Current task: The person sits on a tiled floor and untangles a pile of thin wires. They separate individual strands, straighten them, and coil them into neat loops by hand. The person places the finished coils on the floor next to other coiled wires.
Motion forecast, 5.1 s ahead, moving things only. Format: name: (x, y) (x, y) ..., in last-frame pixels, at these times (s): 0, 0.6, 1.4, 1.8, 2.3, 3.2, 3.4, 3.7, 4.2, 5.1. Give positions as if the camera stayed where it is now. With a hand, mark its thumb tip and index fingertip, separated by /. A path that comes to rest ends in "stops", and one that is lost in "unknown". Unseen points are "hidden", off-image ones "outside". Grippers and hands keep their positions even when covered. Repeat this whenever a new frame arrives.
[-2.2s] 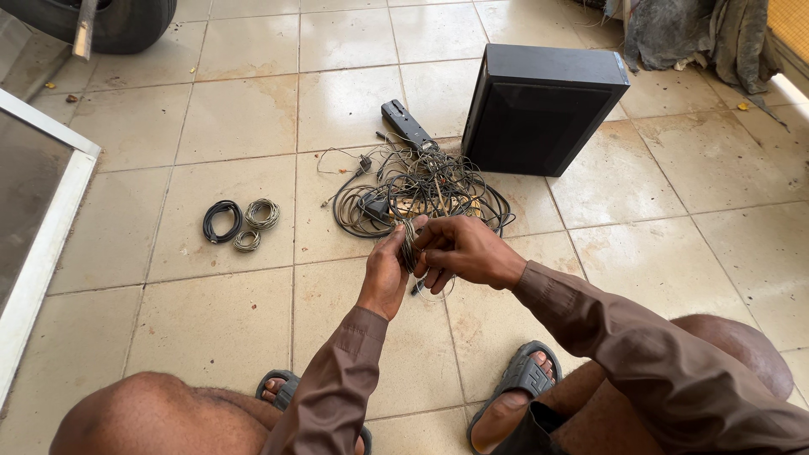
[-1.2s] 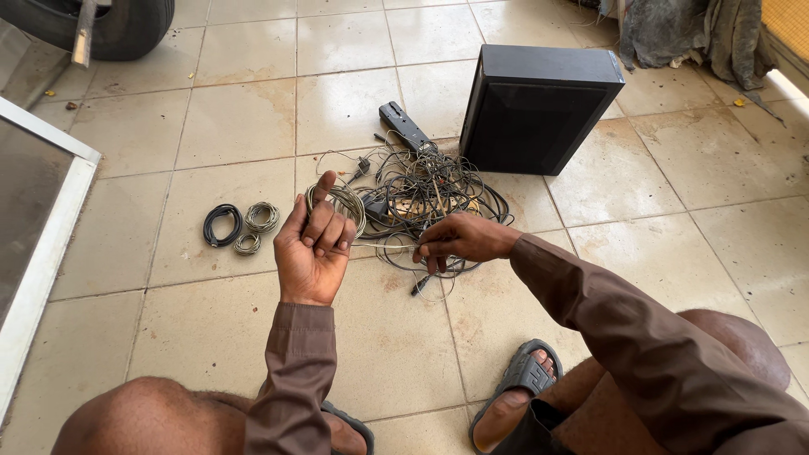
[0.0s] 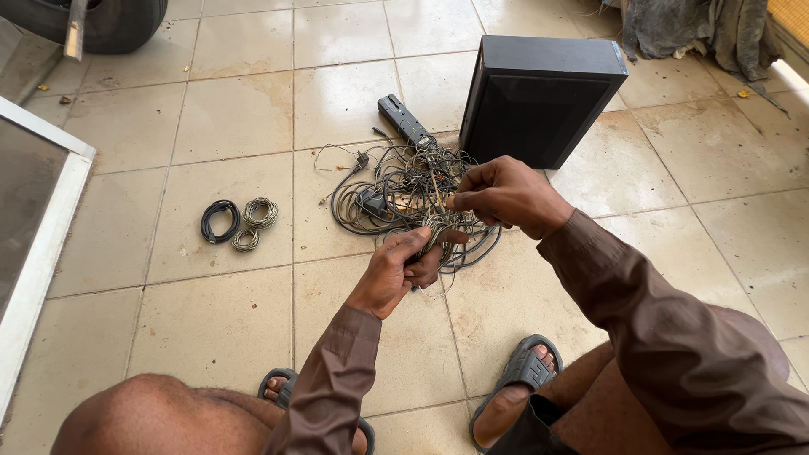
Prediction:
coil of thin grey-beige wire: (430, 240) (421, 247) (376, 233) (340, 214) (362, 220) (419, 246) (409, 241) (388, 229) (421, 239) (408, 240)
left hand: (424, 226)/(455, 244) (414, 227)/(432, 249) (353, 205)/(379, 192) (299, 189)/(345, 179) (327, 192)/(375, 201) (411, 224)/(435, 227) (391, 222)/(426, 215) (357, 207)/(393, 197) (387, 209)/(405, 233) (386, 214)/(399, 233)
right hand: (452, 205)/(458, 211) (432, 245)/(437, 237) (402, 280)/(408, 263) (420, 253)/(422, 264) (464, 179)/(472, 188) (442, 221)/(423, 218) (420, 262)/(400, 244) (416, 279)/(406, 273) (425, 216)/(415, 218) (409, 219)/(406, 247)

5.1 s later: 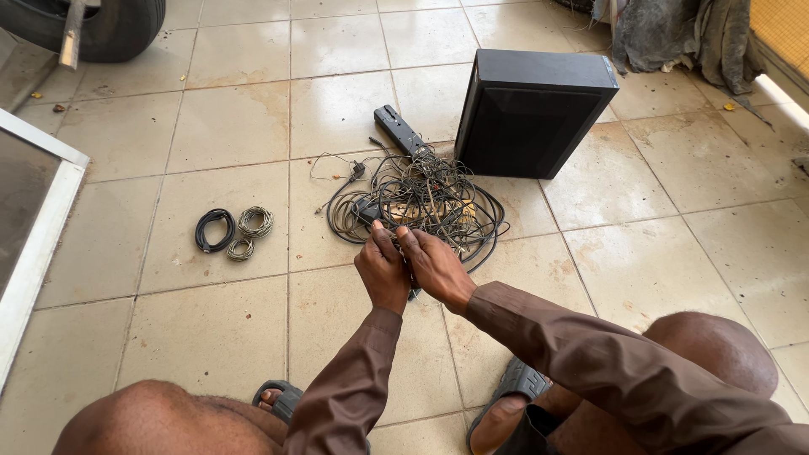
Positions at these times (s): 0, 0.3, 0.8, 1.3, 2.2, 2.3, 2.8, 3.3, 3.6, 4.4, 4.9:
coil of thin grey-beige wire: (402, 250) (407, 242) (408, 239) (423, 235) (423, 252) (421, 249) (480, 168) (528, 131) (524, 129) (516, 164) (498, 157)
left hand: (380, 225)/(393, 243) (385, 220)/(401, 247) (404, 223)/(406, 238) (403, 224)/(409, 246) (411, 231)/(409, 247) (406, 229)/(405, 239) (434, 252)/(439, 267) (456, 246)/(449, 254) (442, 247)/(447, 250) (324, 217)/(343, 218) (343, 224)/(356, 227)
right hand: (403, 229)/(400, 258) (411, 210)/(413, 236) (412, 207)/(420, 237) (431, 198)/(433, 229) (418, 222)/(417, 251) (421, 213)/(433, 237) (512, 129)/(508, 161) (570, 106)/(552, 127) (583, 95)/(543, 127) (528, 123)/(550, 145) (537, 109)/(547, 148)

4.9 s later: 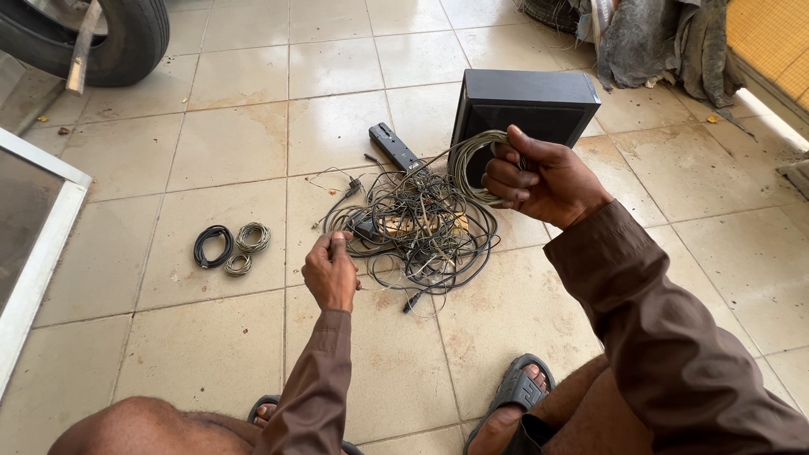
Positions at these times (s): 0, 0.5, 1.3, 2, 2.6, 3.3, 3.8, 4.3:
coil of thin grey-beige wire: (484, 168) (524, 127) (503, 140) (534, 123) (471, 166) (396, 261) (466, 167) (496, 153)
left hand: (338, 235)/(350, 238) (417, 249)/(415, 252) (351, 232)/(361, 235) (422, 252)/(416, 253) (478, 288)/(480, 282) (344, 220)/(347, 222) (412, 267)/(407, 280) (385, 247)/(397, 261)
right hand: (517, 123)/(527, 159) (624, 93)/(553, 126) (602, 84)/(536, 139) (627, 91)/(560, 121) (497, 160)/(471, 181) (391, 245)/(398, 267) (496, 135)/(491, 165) (530, 125)/(521, 151)

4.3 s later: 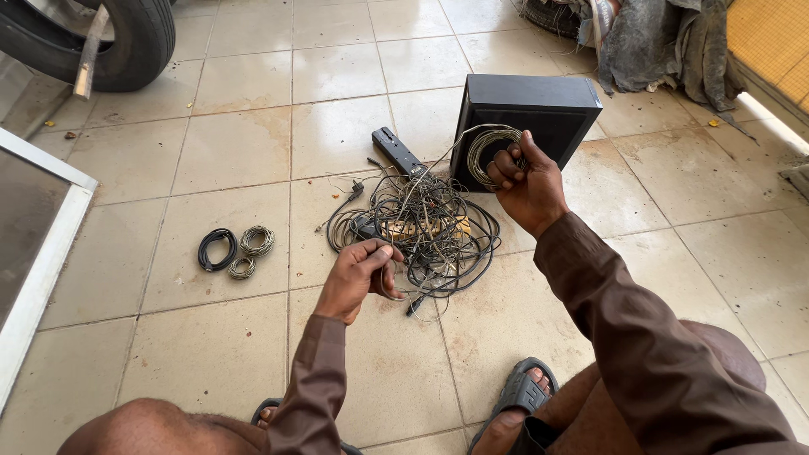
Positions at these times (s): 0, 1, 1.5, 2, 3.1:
coil of thin grey-beige wire: (497, 157) (470, 174) (426, 231) (419, 236) (467, 174)
left hand: (387, 249)/(399, 262) (311, 224)/(333, 229) (375, 249)/(377, 225) (386, 238)/(385, 240) (439, 263)/(437, 255)
right hand: (531, 129)/(522, 155) (497, 141)/(490, 167) (429, 201)/(434, 225) (429, 201)/(435, 228) (526, 139)/(482, 171)

